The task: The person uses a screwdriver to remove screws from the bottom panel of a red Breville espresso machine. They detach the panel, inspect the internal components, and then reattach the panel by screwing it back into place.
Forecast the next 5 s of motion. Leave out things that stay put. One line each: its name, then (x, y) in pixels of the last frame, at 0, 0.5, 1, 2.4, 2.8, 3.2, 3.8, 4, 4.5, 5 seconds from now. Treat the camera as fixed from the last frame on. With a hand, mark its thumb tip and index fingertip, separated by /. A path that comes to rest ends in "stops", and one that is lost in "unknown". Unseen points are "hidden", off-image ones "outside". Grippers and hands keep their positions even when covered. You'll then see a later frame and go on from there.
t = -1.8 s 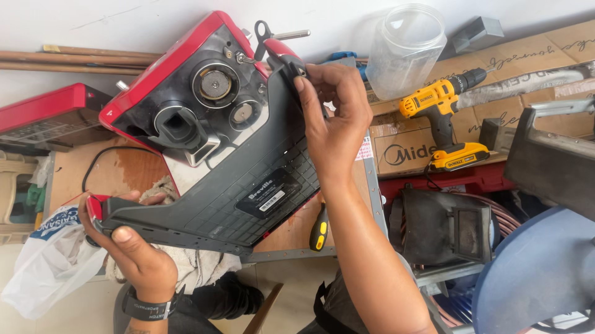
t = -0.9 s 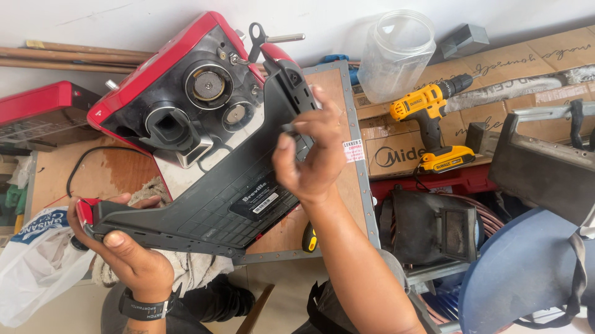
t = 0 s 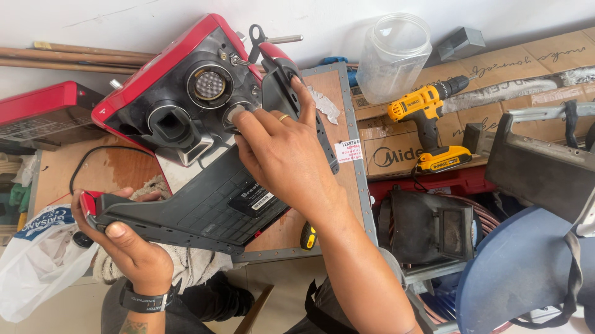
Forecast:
left hand: (107, 227)/(80, 199) (108, 230)/(79, 202) (110, 229)/(82, 202) (279, 276)/(283, 266) (286, 229)/(274, 215) (297, 230)/(294, 204) (279, 282)/(281, 265) (258, 292)/(258, 271) (253, 299)/(254, 288) outside
right hand: (244, 135)/(238, 121) (244, 138)/(243, 128) (244, 137)/(241, 125) (360, 121)/(363, 121) (362, 142)/(368, 140) (364, 140)/(368, 139) (368, 139)/(362, 131) (351, 143)/(349, 138) (341, 155)/(341, 153) outside

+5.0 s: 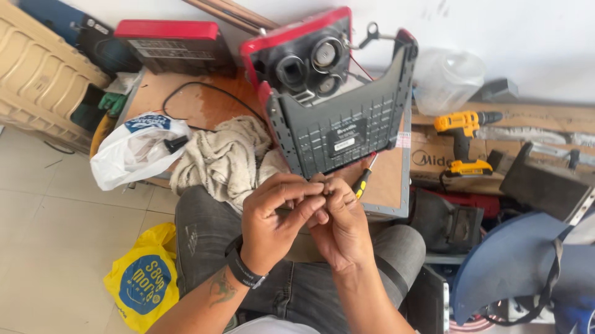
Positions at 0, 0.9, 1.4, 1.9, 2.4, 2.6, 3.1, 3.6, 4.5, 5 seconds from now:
small black rubber foot: hidden hidden hidden hidden hidden hidden (239, 207) (375, 142) (422, 41) (418, 39)
small metal screw: hidden hidden (192, 226) (191, 226) (204, 219) (203, 214) (202, 204) hidden hidden hidden
left hand: (321, 197)/(317, 183) (222, 237)/(209, 225) (192, 234)/(179, 225) (196, 229)/(171, 225) (203, 226)/(189, 215) (208, 222)/(200, 209) (189, 209)/(204, 199) (290, 194)/(290, 193) (328, 195)/(326, 188) (326, 197)/(325, 191)
right hand: (341, 191)/(330, 191) (236, 228)/(227, 235) (238, 219)/(218, 226) (243, 222)/(228, 218) (245, 220)/(230, 218) (247, 218)/(231, 215) (258, 213)/(255, 186) (378, 151)/(377, 145) (414, 55)/(423, 47) (413, 55)/(421, 50)

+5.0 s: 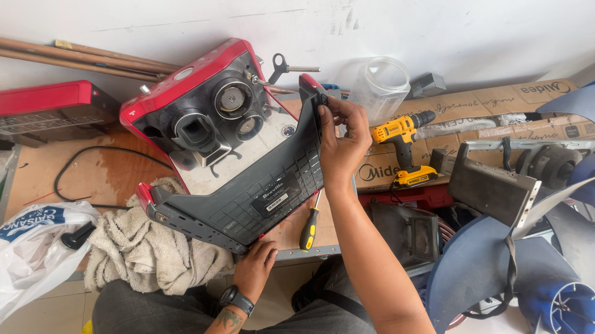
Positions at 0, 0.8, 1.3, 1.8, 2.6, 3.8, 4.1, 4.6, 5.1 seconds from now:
crumpled off-white towel: (153, 247) (153, 247) (153, 247) (153, 247) (153, 247) (159, 246) (171, 244) (144, 248) (145, 250)
left hand: (276, 251)/(273, 244) (275, 250)/(273, 242) (272, 254)/(263, 260) (269, 294)/(286, 285) (129, 298)/(132, 318) (129, 261)/(131, 250) (69, 262)/(65, 255) (75, 260)/(53, 230) (27, 238)/(47, 227)
right hand: (323, 107)/(330, 100) (324, 121)/(327, 104) (322, 163)/(323, 168) (251, 317)/(244, 305) (275, 286)/(284, 293) (181, 282)/(168, 260) (185, 275)/(176, 254) (89, 282)/(73, 254) (87, 257)/(77, 252)

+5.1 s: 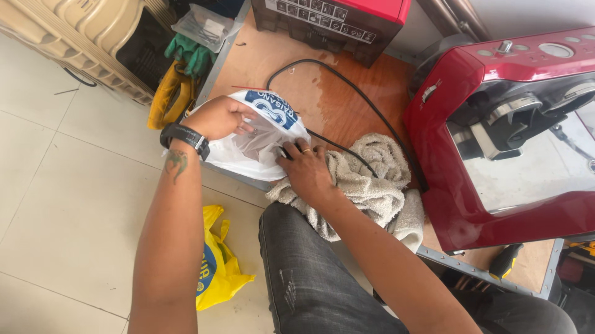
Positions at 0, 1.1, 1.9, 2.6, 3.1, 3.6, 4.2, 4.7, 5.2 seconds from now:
yellow and black screwdriver: (505, 261) (505, 261) (508, 237) (492, 331) outside outside outside outside (489, 330)
white plastic bag with blue logo: (249, 135) (251, 140) (240, 117) (249, 140) stops
left hand: (237, 120)/(255, 118) (255, 121)/(255, 118) (250, 114)/(247, 115) (417, 254)/(409, 257) (458, 268)/(452, 270) (456, 264)/(450, 259) (445, 247)/(447, 243) (434, 237)/(440, 237) (442, 243)/(445, 243)
right hand: (291, 171)/(279, 160) (380, 267)/(386, 246) (493, 253)/(538, 242) outside outside outside outside outside outside

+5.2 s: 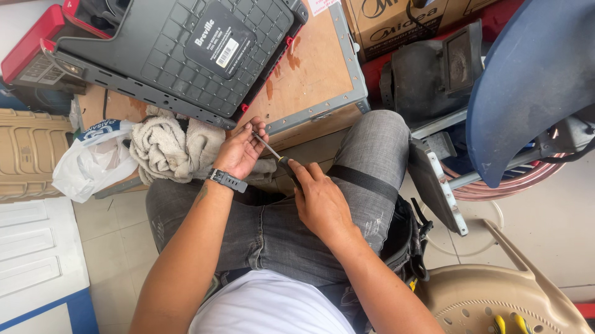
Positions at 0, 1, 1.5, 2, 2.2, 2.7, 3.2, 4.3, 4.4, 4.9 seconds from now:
yellow and black screwdriver: (284, 163) (274, 145) (284, 145) (272, 140) (278, 146) (275, 151) (289, 149) stops
small metal screw: (254, 131) (254, 117) (259, 118) hidden hidden hidden hidden hidden hidden hidden
left hand: (249, 123)/(258, 120) (250, 116)/(260, 109) (256, 118)/(262, 113) (262, 118)/(271, 118) (264, 119)/(273, 117) (269, 116)/(278, 120) (284, 142)/(298, 145) (284, 132)/(289, 144) stops
right hand: (298, 190)/(293, 159) (293, 173)/(279, 145) (296, 148)/(294, 152) (275, 166)/(288, 140) (289, 167)/(296, 148) (283, 177)/(293, 155) (314, 144)/(296, 161) (294, 155)/(303, 148) (281, 160)/(294, 149) (293, 156)/(306, 155)

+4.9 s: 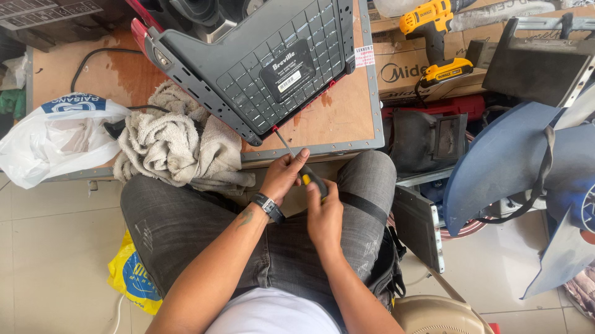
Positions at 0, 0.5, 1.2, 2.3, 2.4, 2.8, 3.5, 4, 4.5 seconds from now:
yellow and black screwdriver: (304, 171) (305, 164) (305, 170) (296, 169) (297, 171) (298, 163) (359, 159) (383, 138) (371, 129)
left hand: (306, 152)/(301, 169) (300, 151)/(304, 165) (297, 160)/(305, 167) (268, 125)/(268, 135) (268, 125)/(267, 136) (267, 126)/(266, 135) (307, 115)/(312, 113) (319, 103)/(320, 102) (320, 93)/(326, 89)
right hand: (318, 184)/(323, 181) (319, 176)/(324, 176) (323, 173)/(318, 182) (305, 186)/(315, 180) (294, 194)/(311, 175) (308, 179)/(303, 179) (361, 183)/(372, 158) (383, 159)/(393, 138) (375, 149)/(378, 129)

